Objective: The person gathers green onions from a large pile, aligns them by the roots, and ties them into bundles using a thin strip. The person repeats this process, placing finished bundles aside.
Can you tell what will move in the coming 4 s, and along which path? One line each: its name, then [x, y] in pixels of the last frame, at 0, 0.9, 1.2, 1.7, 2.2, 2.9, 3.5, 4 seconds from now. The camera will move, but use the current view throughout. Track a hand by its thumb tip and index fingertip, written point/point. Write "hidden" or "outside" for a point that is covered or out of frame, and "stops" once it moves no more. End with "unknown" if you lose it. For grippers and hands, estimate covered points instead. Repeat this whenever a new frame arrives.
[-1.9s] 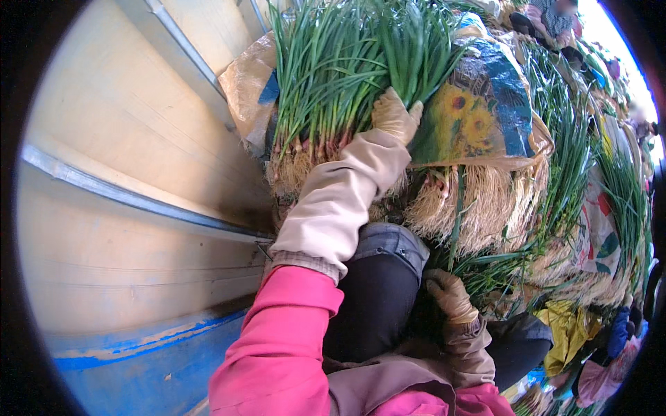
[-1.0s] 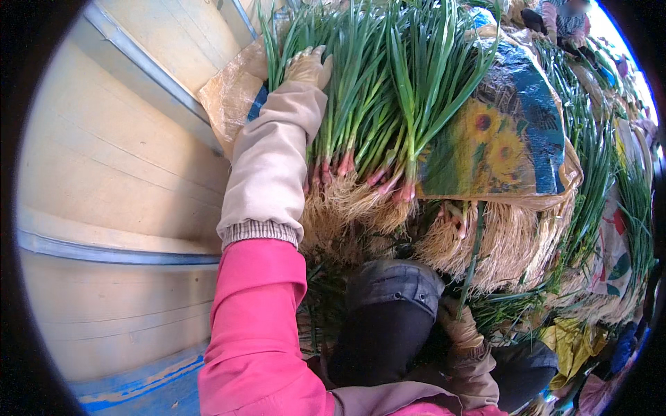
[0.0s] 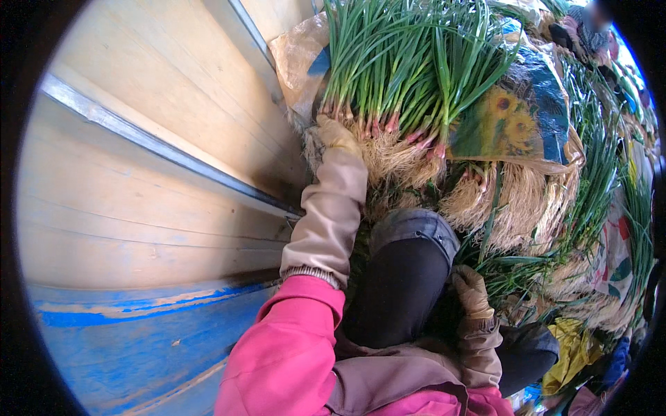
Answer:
bunch of green onions with roots: hidden hidden hidden hidden hidden hidden [581, 215] [576, 238]
left hand: [320, 120]/[330, 122] [361, 58]/[361, 50] [347, 60]/[351, 43] [401, 76]/[402, 60] [542, 241]/[555, 228] [459, 271]/[467, 260] [455, 281]/[457, 268] [527, 293]/[528, 288]
right hand: [453, 278]/[449, 273] [463, 283]/[460, 276] [481, 283]/[483, 273] [528, 232]/[548, 232] [558, 252]/[561, 249] [422, 284]/[426, 268] [560, 229]/[564, 227] [566, 274]/[567, 272]

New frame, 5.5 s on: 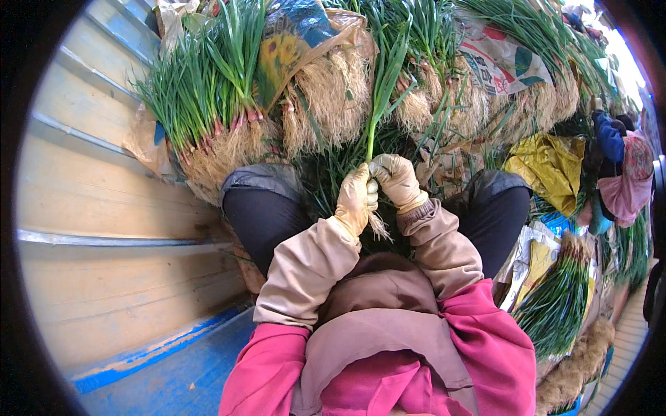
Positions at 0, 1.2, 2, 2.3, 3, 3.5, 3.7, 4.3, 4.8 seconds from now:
bunch of green onions with roots: [373, 130] [352, 100] [362, 98] [333, 96] [342, 107] [347, 111] [345, 108] [354, 113] [362, 113]
left hand: [363, 165]/[372, 175] [347, 130]/[373, 130] [375, 129]/[386, 127] [355, 123]/[356, 126] [352, 131]/[362, 136] [353, 144]/[361, 151] [350, 138]/[364, 143] [378, 135]/[383, 141] [380, 138]/[381, 148]
right hand: [373, 163]/[378, 167] [384, 167]/[385, 160] [414, 116]/[420, 113] [407, 148]/[412, 147] [399, 156]/[400, 157] [367, 136]/[370, 140] [390, 125]/[392, 125] [390, 151]/[396, 155] [380, 118]/[375, 125]

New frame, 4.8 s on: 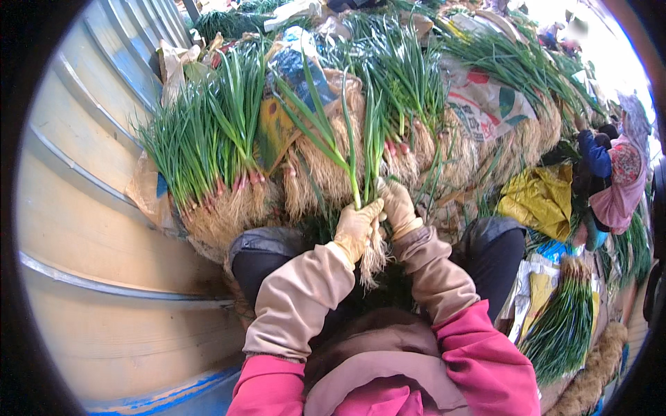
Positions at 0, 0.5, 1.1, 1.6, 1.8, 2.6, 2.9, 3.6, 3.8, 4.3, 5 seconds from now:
bunch of green onions with roots: [361, 175] [361, 174] [357, 178] [350, 174] [355, 179] [365, 177] [368, 187] [367, 196] [368, 197] [363, 195] [358, 193]
left hand: [380, 200]/[381, 209] [368, 207]/[381, 213] [368, 212]/[378, 210] [373, 201]/[375, 198] [378, 205]/[383, 202] [375, 221]/[385, 225] [380, 221]/[391, 231] [385, 226]/[384, 231] [385, 226]/[383, 231] [381, 221]/[380, 224] [364, 224]/[375, 220]
right hand: [378, 179]/[373, 186] [384, 184]/[368, 189] [368, 240]/[372, 230] [413, 160]/[415, 158] [401, 211]/[407, 208] [395, 194]/[373, 190] [389, 196]/[385, 195] [383, 198]/[381, 199] [380, 196]/[378, 196] [381, 196]/[380, 196] [383, 189]/[373, 192]

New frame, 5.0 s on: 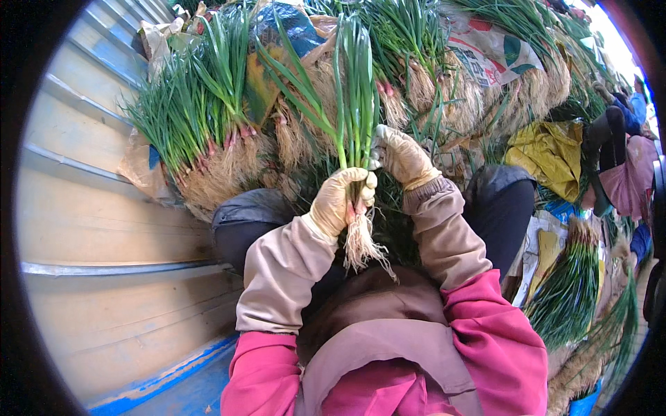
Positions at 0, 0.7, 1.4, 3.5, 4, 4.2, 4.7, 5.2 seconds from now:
bunch of green onions with roots: [353, 137] [367, 139] [340, 121] [315, 82] [357, 115] [355, 119] stops
left hand: [360, 169]/[372, 165] [370, 173]/[381, 174] [371, 145]/[376, 141] [355, 102]/[362, 96] [383, 144]/[380, 152] [384, 149]/[379, 154] [385, 156]/[387, 164] [380, 156]/[382, 160]
right hand: [380, 132]/[370, 136] [371, 169]/[369, 157] [404, 127]/[407, 122] [425, 94]/[421, 96] [391, 146]/[383, 142] [381, 129]/[379, 128] [389, 131]/[375, 129] [378, 135]/[364, 131]

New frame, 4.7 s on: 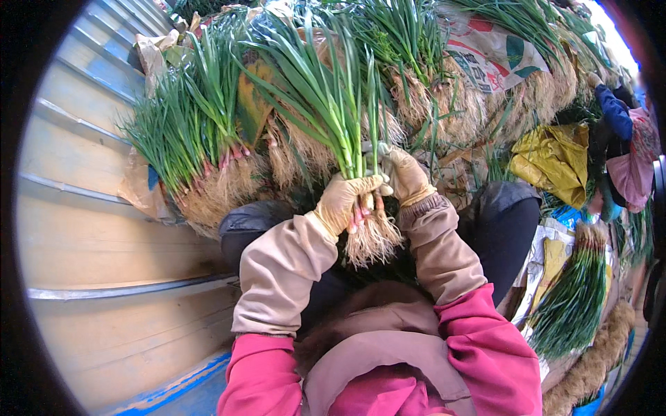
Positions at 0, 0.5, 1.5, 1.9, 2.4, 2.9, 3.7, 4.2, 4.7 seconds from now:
bunch of green onions with roots: [351, 144] [349, 143] [332, 129] [334, 133] [342, 137] [337, 141] [335, 140] [340, 141] [346, 138]
left hand: [378, 178]/[381, 186] [373, 178]/[376, 181] [362, 147]/[368, 149] [366, 159]/[367, 162] [366, 171]/[366, 170] [362, 174]/[368, 178] [360, 175]/[370, 165] [371, 177]/[369, 172] [375, 179]/[371, 172]
right hand: [383, 149]/[369, 147] [372, 153]/[358, 149] [405, 144]/[407, 142] [385, 165]/[384, 164] [371, 145]/[369, 146] [368, 146]/[358, 146] [386, 146]/[386, 139] [361, 139]/[372, 106] [374, 142]/[379, 130]

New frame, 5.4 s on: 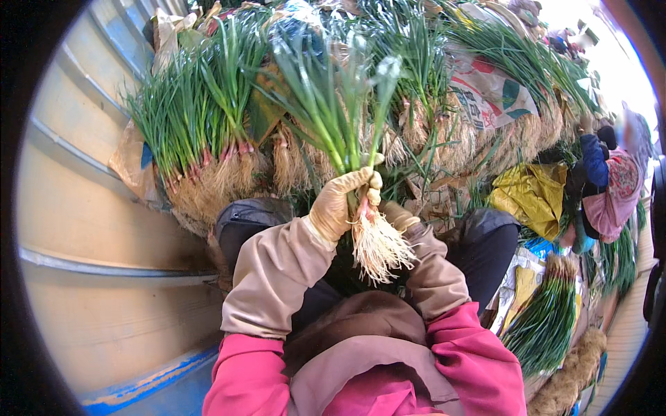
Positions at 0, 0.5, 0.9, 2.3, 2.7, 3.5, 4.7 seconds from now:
bunch of green onions with roots: [349, 140] [354, 144] [360, 144] [360, 152] [356, 154] [340, 140] [351, 151]
left hand: [365, 169]/[378, 160] [382, 169]/[380, 161] [381, 170]/[383, 176] [375, 186]/[380, 195] [370, 191]/[371, 198] [362, 163]/[369, 160] [379, 178]/[378, 177]
right hand: [377, 203]/[378, 198] [428, 128]/[432, 124] [395, 187]/[390, 182] [392, 162]/[385, 162] [369, 169]/[366, 163] [412, 110]/[410, 110] [385, 193]/[387, 188]

